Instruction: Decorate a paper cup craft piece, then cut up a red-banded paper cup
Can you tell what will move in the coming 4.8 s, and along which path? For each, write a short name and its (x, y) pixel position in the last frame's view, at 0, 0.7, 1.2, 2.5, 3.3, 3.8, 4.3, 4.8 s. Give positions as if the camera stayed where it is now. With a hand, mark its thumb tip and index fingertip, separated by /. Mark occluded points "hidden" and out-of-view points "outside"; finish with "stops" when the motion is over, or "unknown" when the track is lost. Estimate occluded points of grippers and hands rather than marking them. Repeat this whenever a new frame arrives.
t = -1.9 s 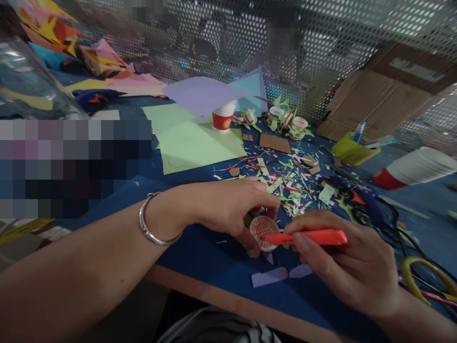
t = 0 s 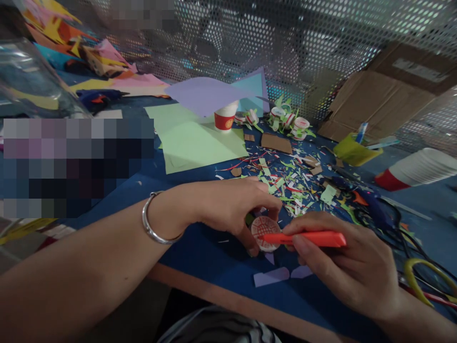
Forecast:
orange-red marker pen: (303, 238) (304, 235) (298, 234) (298, 232) (312, 231) (311, 230) (312, 229) (309, 232)
right hand: (295, 236)/(286, 233) (293, 233)/(286, 230) (289, 234)/(281, 230) (289, 230)/(281, 225) (299, 226)/(294, 226) (299, 225)/(293, 225) (299, 223)/(293, 224) (299, 227)/(294, 227)

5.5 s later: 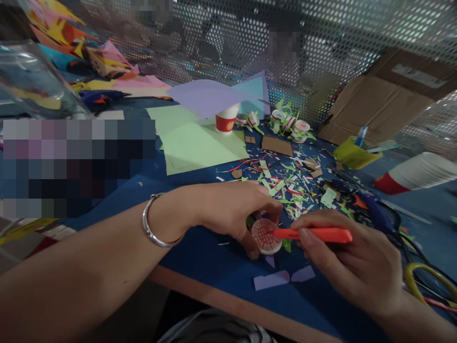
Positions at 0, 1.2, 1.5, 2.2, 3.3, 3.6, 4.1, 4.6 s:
orange-red marker pen: (312, 234) (311, 237) (313, 238) (313, 238) (314, 242) (319, 239) (324, 239) (322, 243)
right hand: (303, 230)/(297, 231) (298, 232)/(292, 230) (300, 234)/(293, 232) (300, 233)/(294, 232) (300, 235)/(295, 235) (303, 232)/(299, 232) (313, 232)/(309, 234) (308, 235)/(305, 239)

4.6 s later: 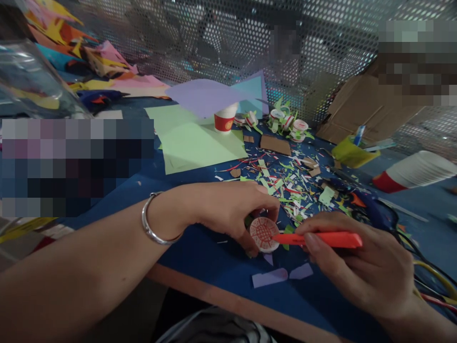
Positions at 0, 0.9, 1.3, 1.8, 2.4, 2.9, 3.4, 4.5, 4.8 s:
round paper cup craft piece with red pattern: (264, 234) (265, 234) (265, 235) (265, 234) (269, 215) (292, 209) (294, 184) (294, 172) (290, 171)
orange-red marker pen: (318, 240) (314, 241) (313, 233) (320, 237) (346, 217) (333, 194) (342, 189) (340, 198) (340, 198)
left hand: (258, 259)/(272, 226) (256, 257)/(272, 227) (258, 258)/(273, 226) (256, 260)/(274, 225) (261, 234)/(276, 204) (279, 221)/(308, 193) (303, 192)/(285, 149) (299, 177)/(276, 143) (291, 170)/(274, 140)
right hand: (305, 232)/(301, 236) (301, 233)/(298, 235) (300, 228)/(296, 231) (310, 229)/(306, 232) (332, 217)/(327, 201) (308, 209)/(316, 193) (312, 203)/(325, 186) (309, 202)/(323, 191) (311, 201)/(324, 190)

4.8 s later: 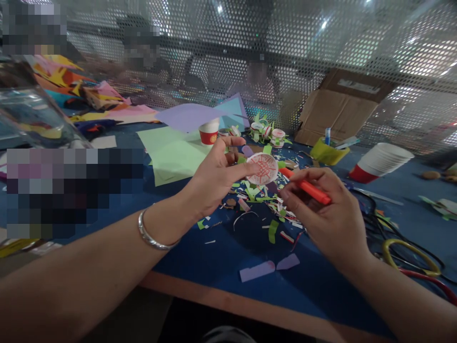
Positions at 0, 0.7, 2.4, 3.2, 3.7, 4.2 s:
round paper cup craft piece with red pattern: (262, 169) (265, 183) (269, 127) hidden hidden hidden
orange-red marker pen: (305, 185) (297, 176) (280, 199) (287, 185) (290, 180) hidden
long purple paper strip: (257, 272) (257, 272) (257, 272) (257, 272) (260, 250) (253, 242)
left hand: (261, 167)/(246, 145) (274, 188)/(254, 160) (274, 115)/(272, 107) (251, 174)/(242, 175) (253, 249)/(251, 242) (243, 208)/(245, 205)
right hand: (283, 192)/(292, 181) (272, 200)/(283, 178) (275, 211)/(268, 202) (278, 200)/(273, 188) (292, 195)/(277, 187) unknown

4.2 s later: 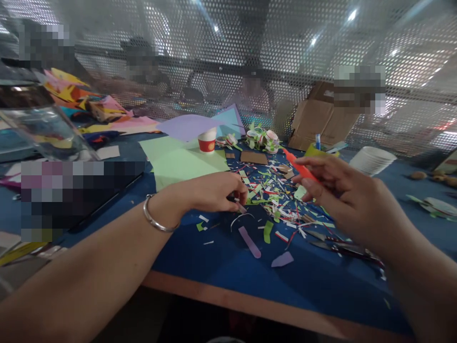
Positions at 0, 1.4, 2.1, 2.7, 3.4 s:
left hand: (240, 210)/(242, 207) (244, 212)/(242, 210) (246, 190)/(246, 190) (212, 126)/(211, 142) (158, 128)/(182, 125)

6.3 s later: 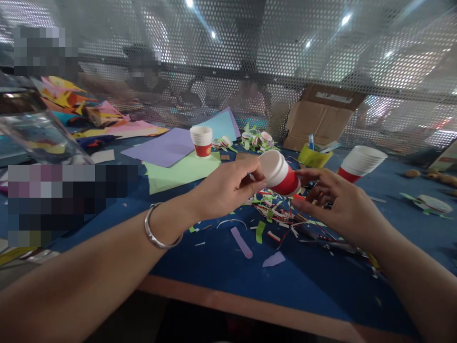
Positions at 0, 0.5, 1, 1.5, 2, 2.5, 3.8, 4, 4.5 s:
red-banded paper cup: (273, 169) (286, 172) (230, 140) (262, 215) (257, 204) (241, 183) (227, 135) (242, 139) (265, 153)
red-banded paper cup: (286, 180) (292, 191) (301, 173) (290, 190) (280, 171) (253, 162) (249, 166) stops
scissors with yellow and red handles: (370, 258) (370, 258) (370, 258) (370, 258) (370, 258) (370, 258) (373, 253) (373, 252) (377, 228)
left hand: (268, 185)/(260, 187) (276, 190)/(269, 190) (214, 122)/(215, 134) (279, 204)/(285, 176) (276, 195)/(276, 184) (259, 171)/(252, 169) (227, 122)/(225, 123) (246, 135)/(238, 131) (259, 147)/(260, 156)
right hand: (292, 200)/(295, 175) (288, 207)/(289, 186) (293, 194)/(299, 181) (288, 208)/(285, 186) (293, 203)/(293, 188) (316, 228)/(328, 234) unknown

